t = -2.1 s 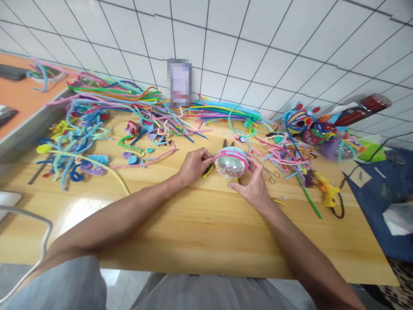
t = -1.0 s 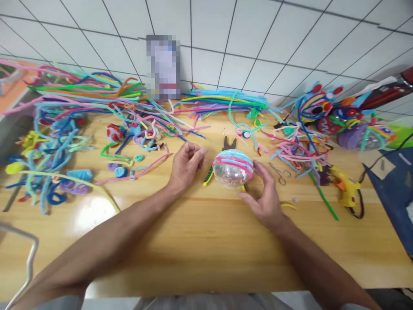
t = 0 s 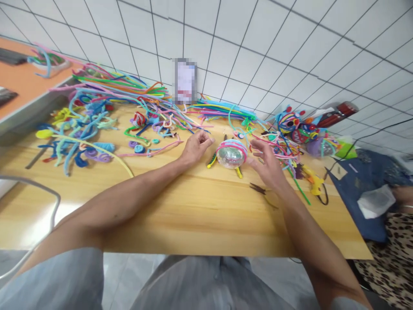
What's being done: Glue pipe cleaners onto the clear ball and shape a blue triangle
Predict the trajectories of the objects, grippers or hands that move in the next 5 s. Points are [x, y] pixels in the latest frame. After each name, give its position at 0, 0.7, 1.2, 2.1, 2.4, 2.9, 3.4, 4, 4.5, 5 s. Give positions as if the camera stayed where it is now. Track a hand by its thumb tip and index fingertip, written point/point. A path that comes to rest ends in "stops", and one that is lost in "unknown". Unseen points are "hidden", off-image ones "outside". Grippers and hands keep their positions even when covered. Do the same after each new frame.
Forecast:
clear ball wrapped with pink and blue pipe cleaners: [232, 154] [240, 143] [235, 148] [232, 148] [234, 149] [234, 153] [235, 153] [235, 154] [234, 155] [234, 159]
left hand: [214, 140]/[208, 143] [218, 142]/[213, 143] [218, 142]/[216, 141] [222, 144]/[212, 145] [224, 149]/[214, 148] [224, 152]/[215, 152] [226, 151]/[216, 152] [224, 155]/[217, 154] [225, 155]/[217, 156] [215, 178]/[213, 177]
right hand: [242, 159]/[248, 140] [252, 138]/[240, 136] [247, 145]/[237, 141] [241, 154]/[236, 145] [242, 158]/[239, 146] [236, 167]/[239, 153] [238, 167]/[243, 149] [241, 164]/[243, 146] [235, 170]/[243, 150] [239, 171]/[243, 149]

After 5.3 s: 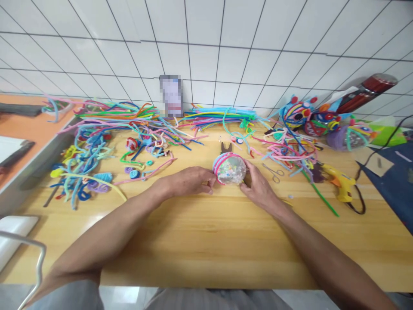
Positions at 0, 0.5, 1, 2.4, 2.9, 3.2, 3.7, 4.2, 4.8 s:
left hand: [211, 191]/[208, 191] [218, 179]/[211, 179] [219, 176]/[212, 177] [218, 174]/[212, 175] [219, 174]/[215, 174] [219, 172]/[213, 174] [219, 171]/[213, 173] [205, 156]/[204, 159] [193, 140]/[197, 153]
right hand: [239, 182]/[239, 158] [236, 183]/[241, 156] [239, 178]/[241, 154] [236, 179]/[242, 155] [234, 179]/[242, 158] [233, 180]/[244, 160] [232, 181]/[243, 160] [234, 181]/[253, 153] [242, 178]/[253, 157]

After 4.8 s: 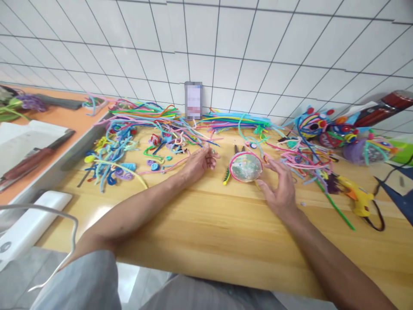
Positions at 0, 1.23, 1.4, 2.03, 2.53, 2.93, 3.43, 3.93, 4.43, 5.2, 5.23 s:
left hand: [213, 140]/[213, 152] [275, 199]/[255, 200] [274, 192]/[263, 205] [266, 240]/[259, 242] [263, 237]/[259, 244] [262, 236]/[246, 239] [257, 232]/[256, 242] [268, 252]/[243, 239] [248, 194]/[234, 209] [242, 184]/[242, 154] [242, 184]/[241, 154]
right hand: [256, 179]/[269, 159] [261, 198]/[255, 183] [270, 195]/[263, 190] [355, 161]/[358, 167] [347, 165]/[344, 171] [358, 167]/[353, 166] [328, 182]/[321, 178] [349, 188]/[342, 186] [378, 196]/[376, 196] [312, 184]/[312, 176] [314, 184]/[315, 177]

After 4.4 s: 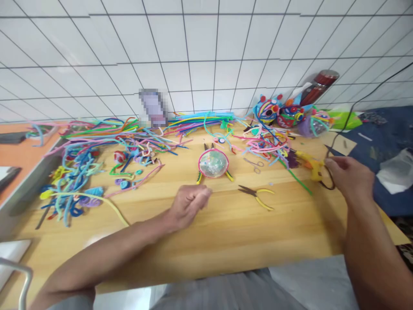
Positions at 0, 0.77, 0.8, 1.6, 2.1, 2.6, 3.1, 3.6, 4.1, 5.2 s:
long light blue pipe cleaner: hidden hidden hidden hidden hidden hidden hidden [216, 119] [252, 111] [312, 10]
left hand: [209, 190]/[202, 208] [213, 180]/[209, 152] [213, 180]/[209, 152] [202, 165]/[197, 143] [194, 153]/[195, 146] [188, 145]/[190, 157] [205, 128]/[206, 117] [207, 129]/[204, 120] [207, 129]/[203, 120] [225, 181]/[220, 185]
right hand: [324, 161]/[324, 162] [270, 165]/[271, 158] [273, 164]/[274, 158] [331, 163]/[331, 160] [335, 161]/[332, 158] [267, 167]/[262, 165] [266, 156]/[263, 155] [238, 118]/[239, 118] [277, 104]/[278, 110] [218, 174]/[216, 174]

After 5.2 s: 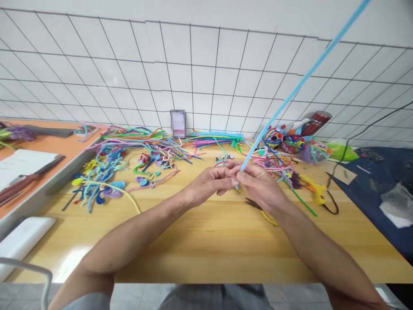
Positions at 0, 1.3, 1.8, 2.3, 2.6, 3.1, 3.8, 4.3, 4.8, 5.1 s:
long light blue pipe cleaner: [300, 84] [278, 117] [296, 110] [278, 117] [263, 129] [272, 130] [279, 172] [271, 162] [266, 148] [270, 144]
left hand: [241, 181]/[234, 187] [247, 174]/[245, 180] [245, 171]/[242, 176] [244, 171]/[239, 179] [242, 169]/[234, 177] [239, 167]/[233, 173] [229, 153]/[226, 162] [230, 154]/[227, 161] [234, 158]/[229, 164] [233, 156]/[230, 165]
right hand: [238, 172]/[234, 175] [248, 149]/[247, 159] [246, 148]/[248, 159] [241, 152]/[242, 162] [237, 155]/[237, 164] [239, 155]/[238, 161] [234, 160]/[233, 159] [235, 157]/[235, 157] [239, 154]/[238, 155] [244, 152]/[245, 154]

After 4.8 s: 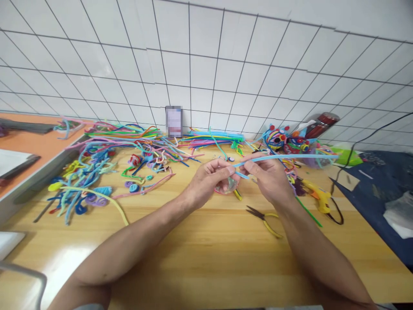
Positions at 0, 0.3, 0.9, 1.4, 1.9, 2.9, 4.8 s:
long light blue pipe cleaner: [277, 157] [283, 152] [275, 154] [271, 155] [277, 155] [274, 156] [236, 152]
left hand: [239, 168]/[232, 172] [238, 165]/[233, 173] [244, 180]/[242, 168] [240, 184]/[242, 167] [244, 184]/[242, 176] [242, 172]/[235, 177] [244, 173]/[232, 176]

